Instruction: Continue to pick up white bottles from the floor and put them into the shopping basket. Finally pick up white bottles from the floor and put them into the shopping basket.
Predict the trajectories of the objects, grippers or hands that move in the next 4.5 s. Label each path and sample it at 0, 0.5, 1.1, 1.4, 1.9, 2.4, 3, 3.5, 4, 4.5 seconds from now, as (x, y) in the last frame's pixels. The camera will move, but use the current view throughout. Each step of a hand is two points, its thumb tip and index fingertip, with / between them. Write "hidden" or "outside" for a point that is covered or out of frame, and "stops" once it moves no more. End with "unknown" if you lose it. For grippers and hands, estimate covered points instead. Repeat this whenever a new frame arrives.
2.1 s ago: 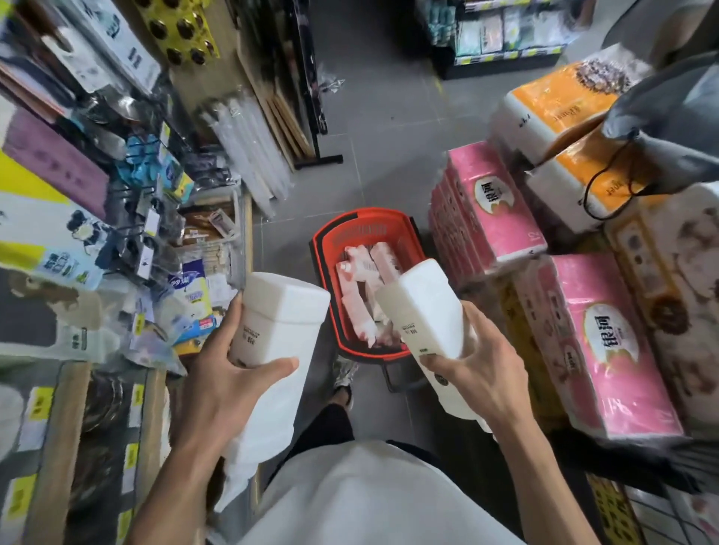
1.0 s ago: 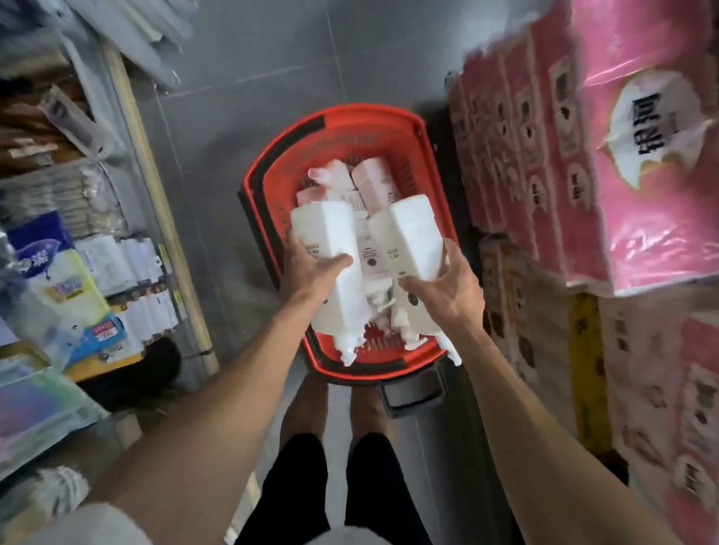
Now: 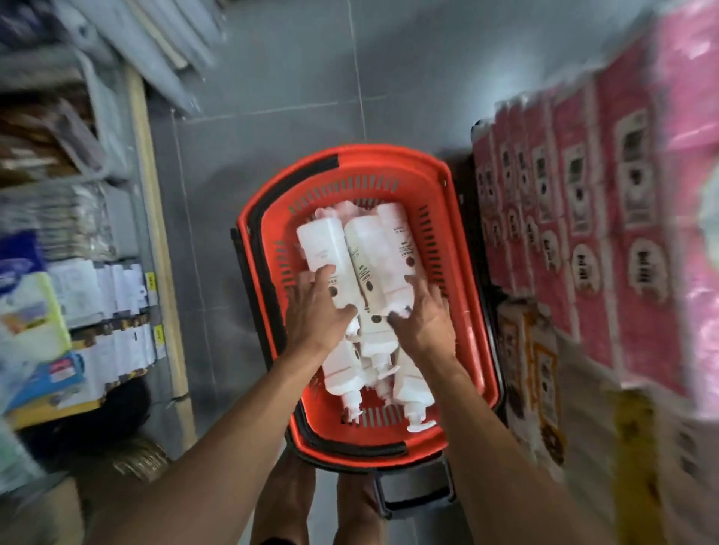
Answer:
left hand: (353, 308)/(333, 266) (427, 516)/(433, 378) outside outside unknown
right hand: (391, 316)/(408, 278) outside/(604, 447) outside unknown

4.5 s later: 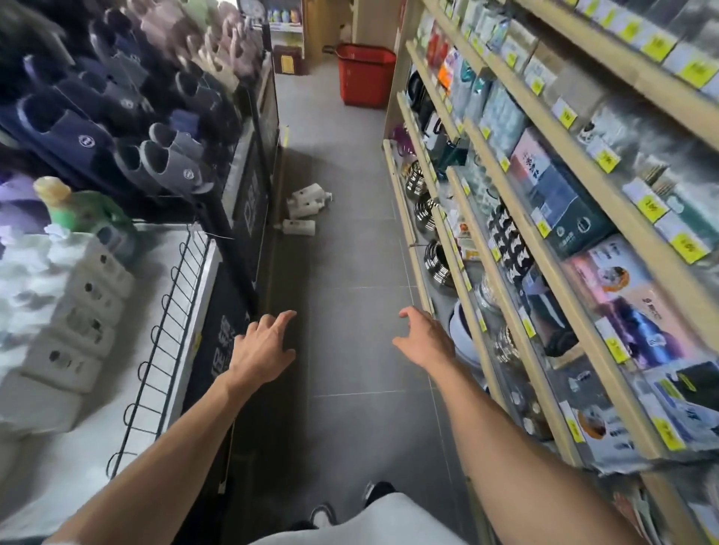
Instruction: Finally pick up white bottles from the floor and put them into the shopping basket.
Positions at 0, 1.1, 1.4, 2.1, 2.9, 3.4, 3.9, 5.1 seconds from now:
left hand: (294, 350)/(291, 307) (318, 219)/(313, 193) (309, 189)/(305, 166) (327, 152)/(322, 133) (329, 117)/(326, 103) (329, 100)/(325, 88) (326, 91)/(319, 81) (303, 154)/(294, 151)
right hand: (396, 338)/(400, 315) (389, 211)/(389, 199) (378, 188)/(378, 178) (386, 153)/(386, 146) (375, 116)/(376, 111) (371, 98)/(372, 93) (363, 82)/(359, 80) (321, 139)/(317, 139)

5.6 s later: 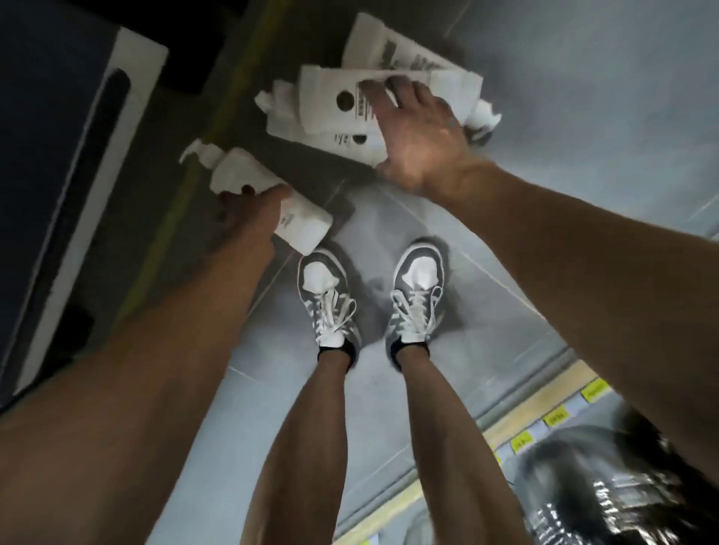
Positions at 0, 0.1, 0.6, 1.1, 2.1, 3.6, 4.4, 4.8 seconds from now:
white pump bottle: (267, 200) (267, 201) (265, 204) (167, 317) hidden hidden hidden outside
white pump bottle: (376, 101) (373, 94) (381, 117) outside hidden hidden hidden hidden

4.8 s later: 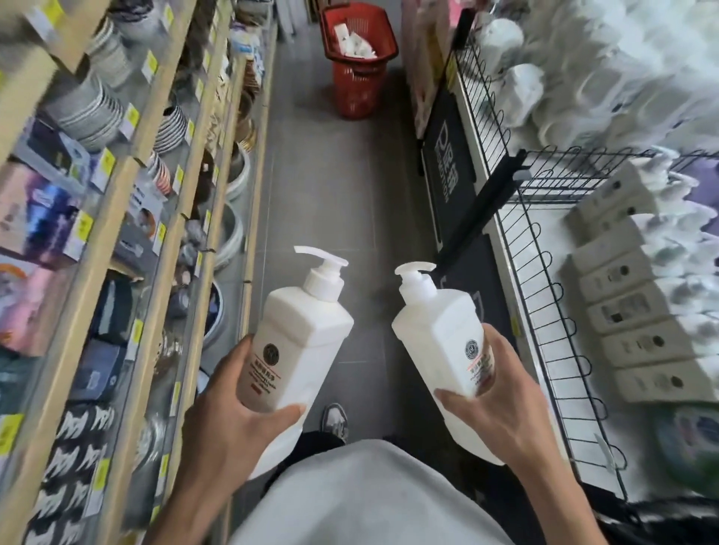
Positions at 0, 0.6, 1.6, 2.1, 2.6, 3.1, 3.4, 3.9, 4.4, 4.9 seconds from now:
white pump bottle: (292, 365) (270, 253) (277, 139) (285, 75) (274, 41) (264, 13) outside outside outside outside
white pump bottle: (452, 362) (410, 205) (356, 31) outside outside outside outside outside outside outside
left hand: (308, 416)/(260, 335) (287, 231)/(247, 180) (281, 79)/(256, 44) outside outside outside outside outside outside outside
right hand: (438, 398)/(470, 328) (403, 245)/(427, 192) (356, 70)/(373, 30) (351, 21)/outside outside outside outside outside outside outside

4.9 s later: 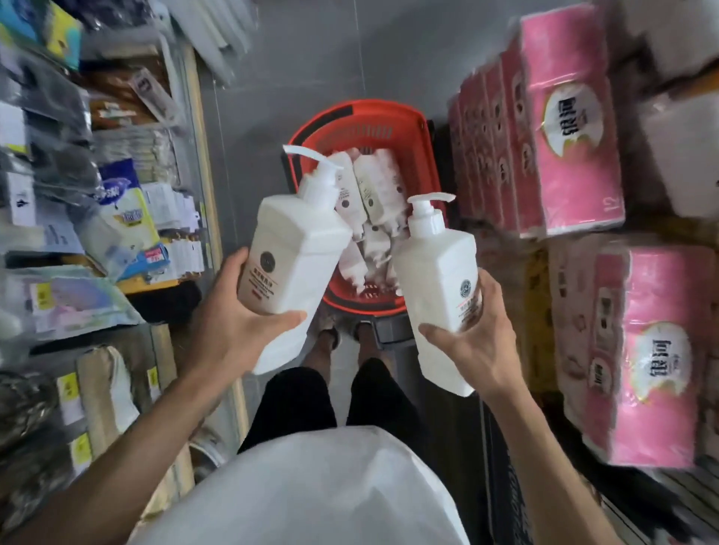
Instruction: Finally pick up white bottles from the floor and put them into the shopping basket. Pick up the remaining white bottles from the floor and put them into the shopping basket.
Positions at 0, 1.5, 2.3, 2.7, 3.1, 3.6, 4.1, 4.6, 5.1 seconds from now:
white pump bottle: (290, 272) (362, 207) (350, 229) (350, 229) hidden hidden hidden hidden hidden
white pump bottle: (440, 301) (418, 194) (428, 265) hidden hidden hidden hidden hidden hidden
left hand: (305, 317)/(256, 247) (379, 200)/(378, 179) (406, 267)/(447, 238) (536, 491)/(595, 486) outside outside outside outside outside
right hand: (424, 328)/(470, 268) (427, 232)/(432, 210) (488, 368)/(517, 329) outside outside outside outside outside outside

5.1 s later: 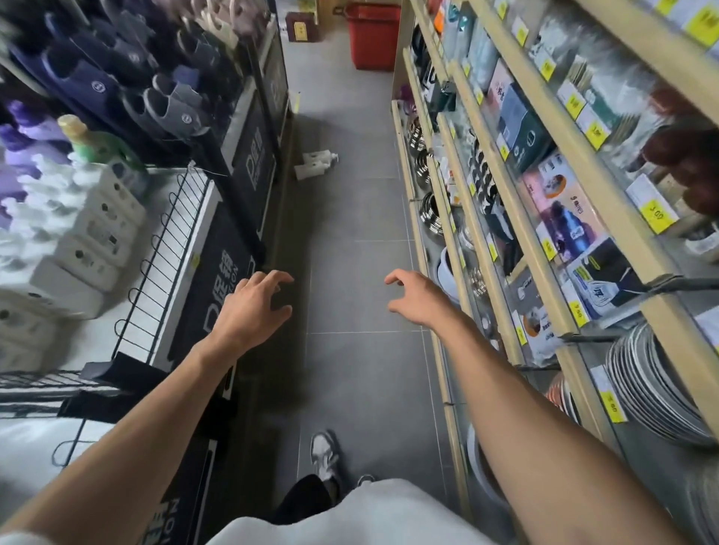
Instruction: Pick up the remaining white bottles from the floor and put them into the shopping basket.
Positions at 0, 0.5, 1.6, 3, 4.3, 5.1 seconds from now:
left hand: (290, 307)/(289, 277) (283, 224)/(283, 200) (292, 132)/(290, 114) (311, 47)/(309, 35) (298, 36)/(294, 33) (306, 142)/(304, 140)
right hand: (394, 306)/(387, 283) (373, 232)/(367, 215) (356, 132)/(353, 121) (356, 51)/(354, 43) (328, 42)/(324, 42) (323, 134)/(322, 129)

